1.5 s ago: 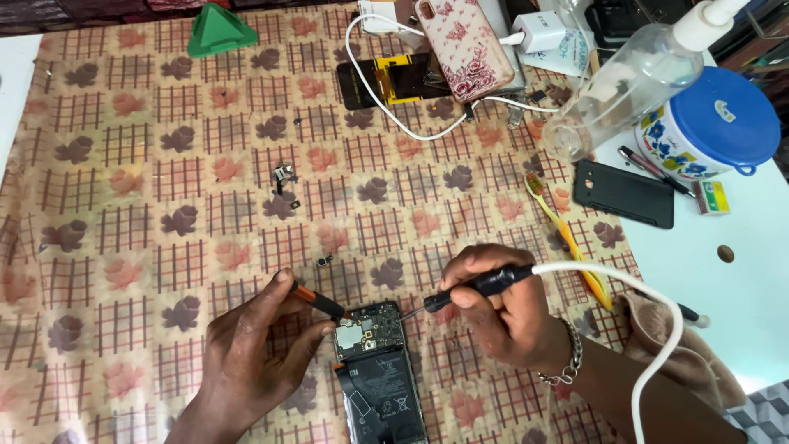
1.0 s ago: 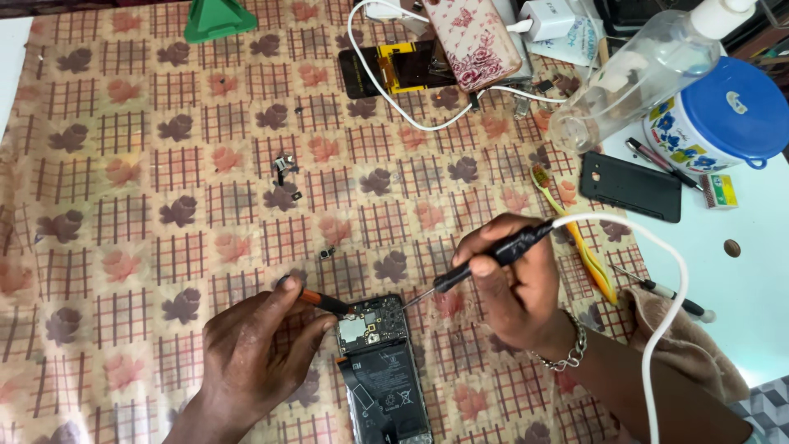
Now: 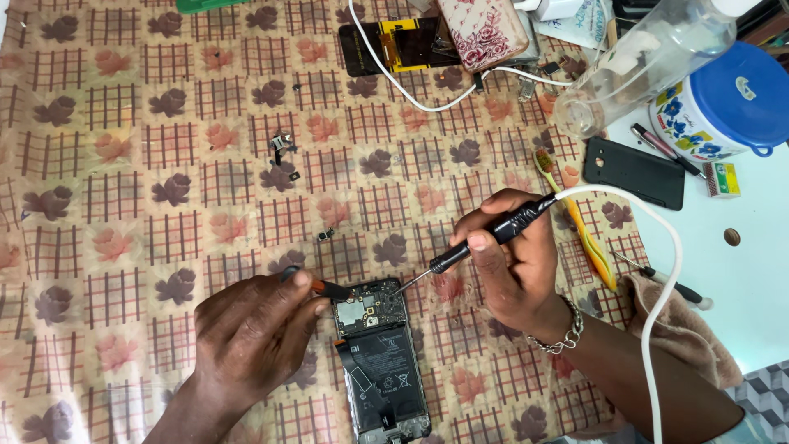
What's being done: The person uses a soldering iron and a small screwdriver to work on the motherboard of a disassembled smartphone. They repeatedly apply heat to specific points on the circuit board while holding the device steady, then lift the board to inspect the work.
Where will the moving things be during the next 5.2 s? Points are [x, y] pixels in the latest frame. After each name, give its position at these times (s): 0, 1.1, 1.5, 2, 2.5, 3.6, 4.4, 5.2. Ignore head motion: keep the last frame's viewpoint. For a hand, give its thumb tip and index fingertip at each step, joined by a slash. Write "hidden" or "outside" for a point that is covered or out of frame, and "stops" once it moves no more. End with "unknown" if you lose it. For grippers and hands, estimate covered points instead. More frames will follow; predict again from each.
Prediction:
small orange and black screwdriver: [320, 287] [311, 274] [310, 280] [318, 284] [326, 282] [334, 288] [326, 273] [321, 270]
left hand: [324, 305]/[301, 269] [292, 279]/[286, 250] [285, 274]/[277, 256] [339, 322]/[296, 269] [339, 303]/[318, 265] [341, 307]/[312, 267] [334, 300]/[304, 243] [324, 298]/[296, 238]
right hand: [475, 238]/[486, 207] [480, 236]/[489, 217] [474, 232]/[484, 213] [474, 233]/[482, 214] [475, 230]/[483, 213] [479, 245]/[509, 181] [501, 227]/[504, 176] [492, 232]/[509, 182]

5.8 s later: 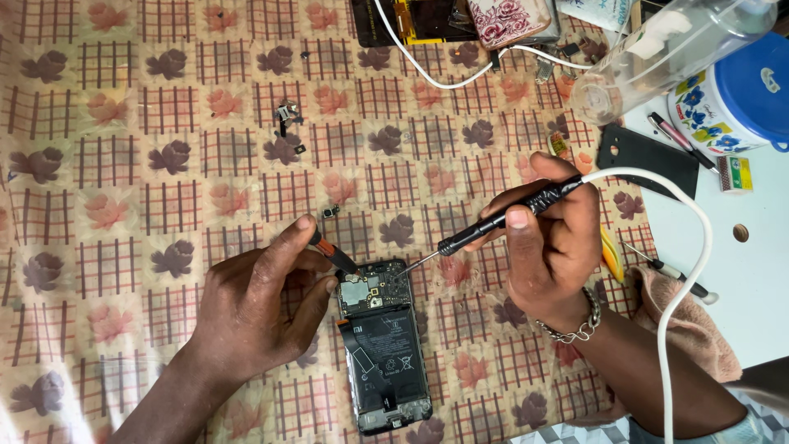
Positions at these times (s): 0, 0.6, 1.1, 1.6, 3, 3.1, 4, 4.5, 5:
right hand: [520, 214]/[537, 162] [519, 219]/[536, 172] [514, 225]/[530, 182] [513, 214]/[530, 190] [511, 218]/[525, 184] [510, 216]/[525, 182] [501, 234]/[520, 191] [505, 225]/[526, 186] [495, 215]/[511, 170]

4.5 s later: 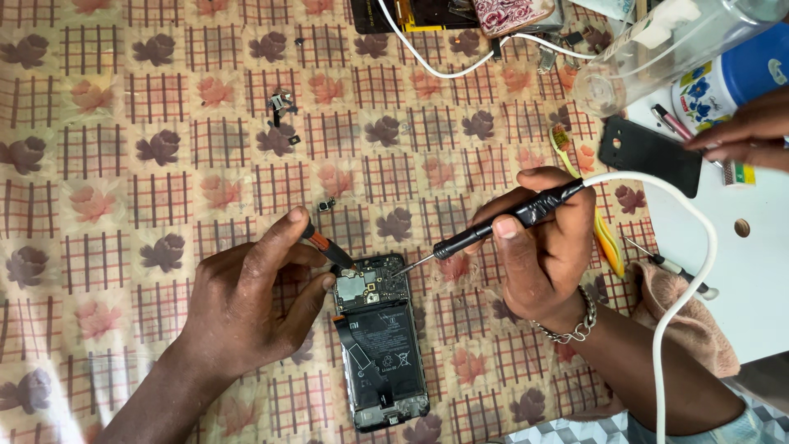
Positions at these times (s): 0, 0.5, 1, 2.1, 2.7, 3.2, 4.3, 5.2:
small orange and black screwdriver: [323, 243] [321, 243] [323, 248] [337, 257] [330, 253] [332, 253] [339, 263] [334, 256]
left hand: [325, 277]/[298, 205] [325, 273]/[295, 204] [321, 274]/[300, 214] [335, 281]/[318, 230] [332, 282]/[308, 225] [333, 285]/[308, 224] [308, 270]/[326, 243] [331, 289]/[321, 236]
right hand: [505, 220]/[528, 180] [495, 209]/[512, 163] [489, 219]/[513, 171] [507, 209]/[520, 171] [509, 220]/[521, 187] [509, 219]/[521, 186] [499, 212]/[515, 185] [511, 206]/[523, 188]

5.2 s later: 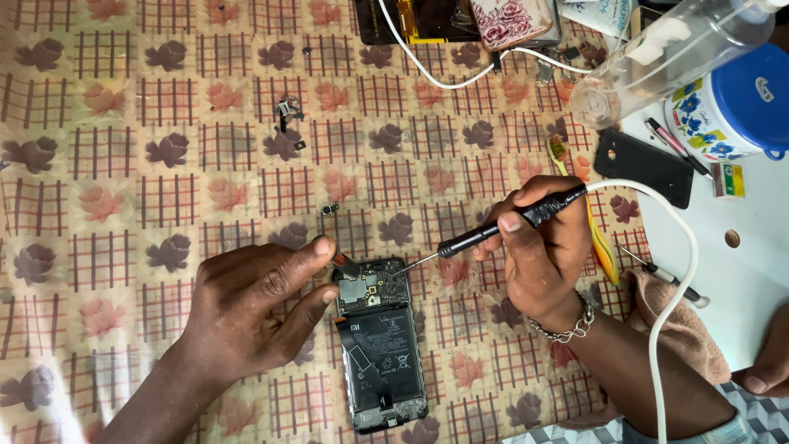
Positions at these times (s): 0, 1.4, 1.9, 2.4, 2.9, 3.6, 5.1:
small orange and black screwdriver: [340, 260] [334, 257] [323, 267] [322, 270] [317, 271] [324, 269] [322, 263]
left hand: [335, 293]/[328, 241] [324, 284]/[318, 234] [294, 257]/[305, 249] [280, 260]/[296, 250] [275, 255]/[289, 244] [301, 267]/[293, 242] [337, 288]/[297, 237]
right hand: [513, 216]/[525, 199] [505, 220]/[523, 198] [504, 215]/[519, 193] [503, 214]/[515, 191] [507, 215]/[507, 200] [507, 229]/[497, 206] [507, 220]/[531, 182]

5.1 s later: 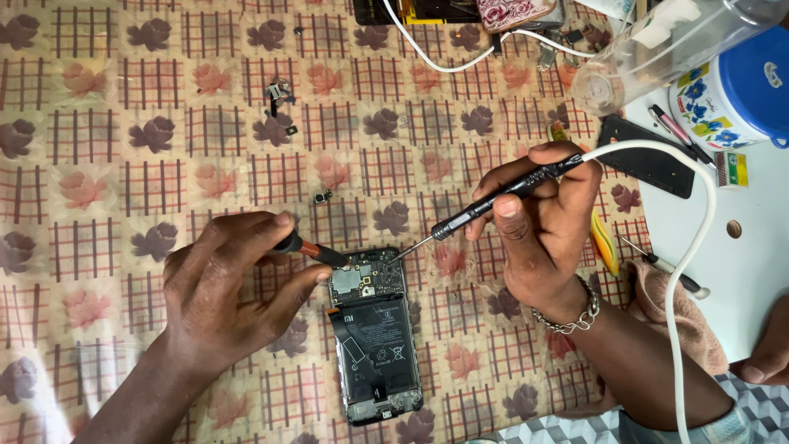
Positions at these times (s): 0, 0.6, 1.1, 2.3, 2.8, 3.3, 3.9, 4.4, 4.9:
left hand: [329, 276]/[285, 223] [328, 280]/[300, 209] [325, 279]/[300, 208] [318, 268]/[297, 207] stops
right hand: [508, 205]/[533, 165] [511, 205]/[539, 165] [517, 208]/[543, 168] [515, 205]/[540, 166] [518, 202]/[545, 164] [515, 201]/[542, 164] [515, 207]/[550, 170] stops

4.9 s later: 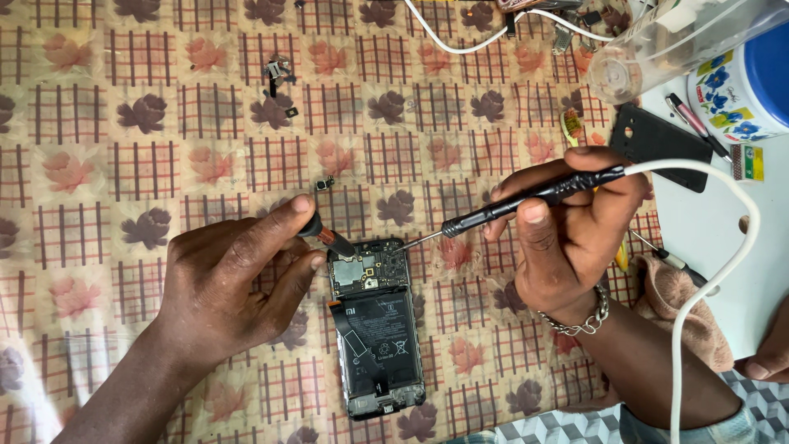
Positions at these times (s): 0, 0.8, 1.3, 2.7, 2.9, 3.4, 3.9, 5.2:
right hand: [534, 205]/[575, 162] [530, 200]/[567, 153] [530, 201]/[569, 159] [535, 199]/[566, 159] stops

